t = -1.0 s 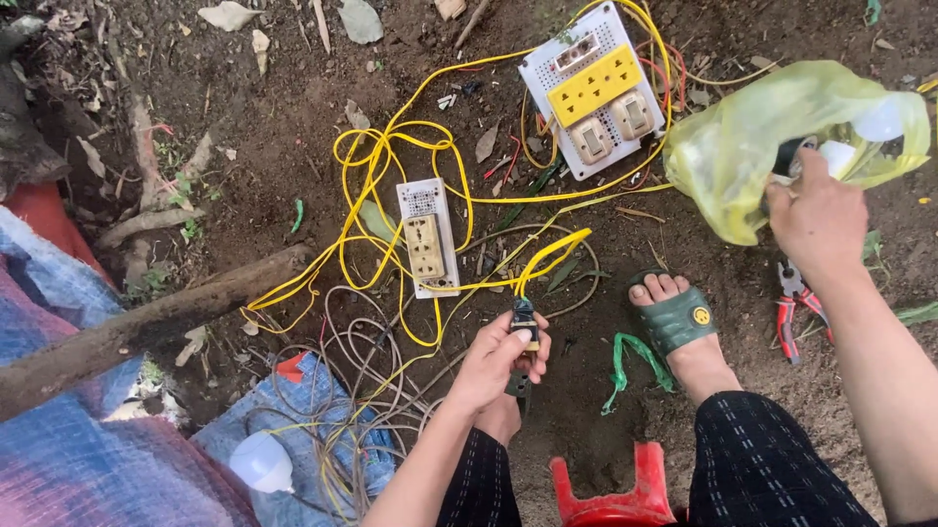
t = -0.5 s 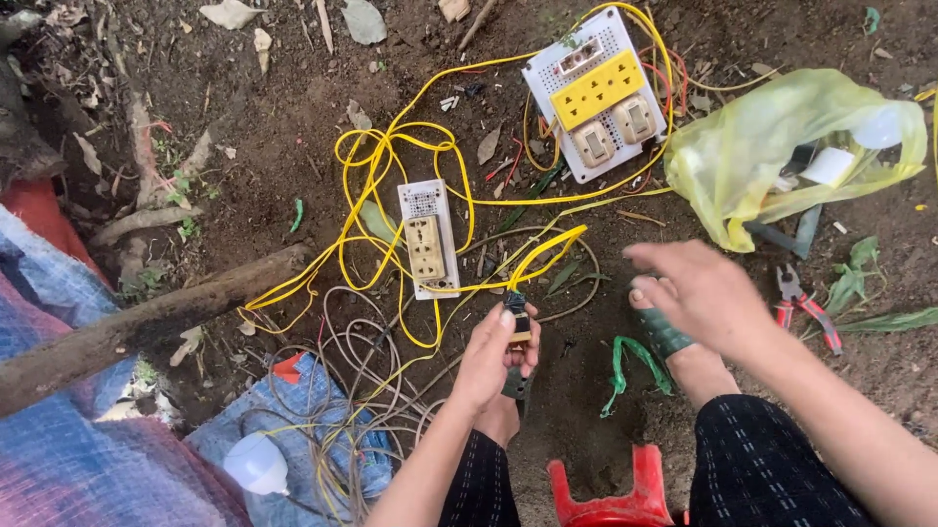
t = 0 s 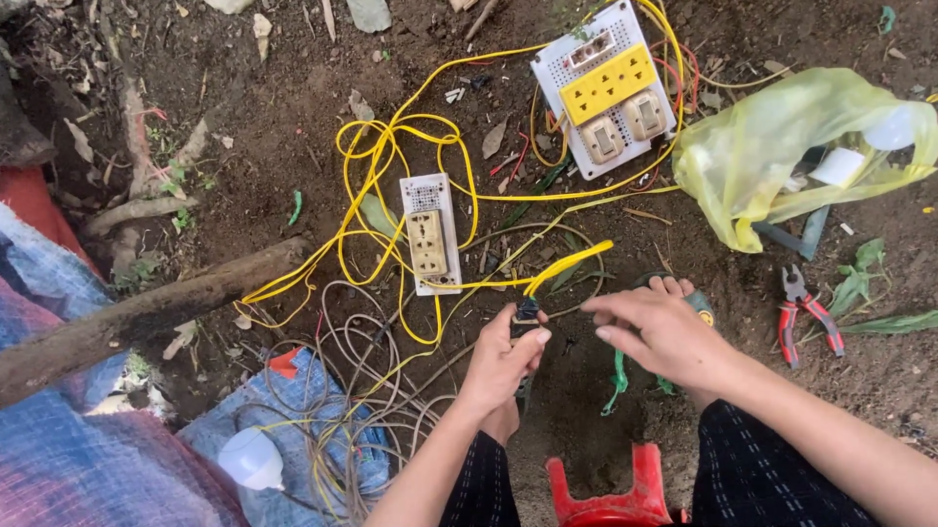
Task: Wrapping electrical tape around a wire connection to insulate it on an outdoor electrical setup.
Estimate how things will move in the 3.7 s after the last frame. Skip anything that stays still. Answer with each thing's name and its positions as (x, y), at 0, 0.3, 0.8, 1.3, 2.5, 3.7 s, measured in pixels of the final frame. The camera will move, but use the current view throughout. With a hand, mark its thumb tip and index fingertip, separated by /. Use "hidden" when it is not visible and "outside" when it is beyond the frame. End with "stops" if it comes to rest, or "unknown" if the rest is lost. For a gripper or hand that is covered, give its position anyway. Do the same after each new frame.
black plug connector with yellow wire: (525, 318) (547, 315) (557, 324) (565, 329) (563, 330) (577, 321)
left hand: (544, 333)/(544, 323) (554, 335)/(544, 300) (563, 345)/(542, 299) (569, 348)/(554, 311) (564, 344)/(562, 325) (565, 347)/(556, 321)
right hand: (602, 330)/(585, 304) (581, 338)/(563, 310) (581, 321)/(563, 299) (576, 334)/(566, 315) (589, 323)/(580, 305) (579, 346)/(571, 320)

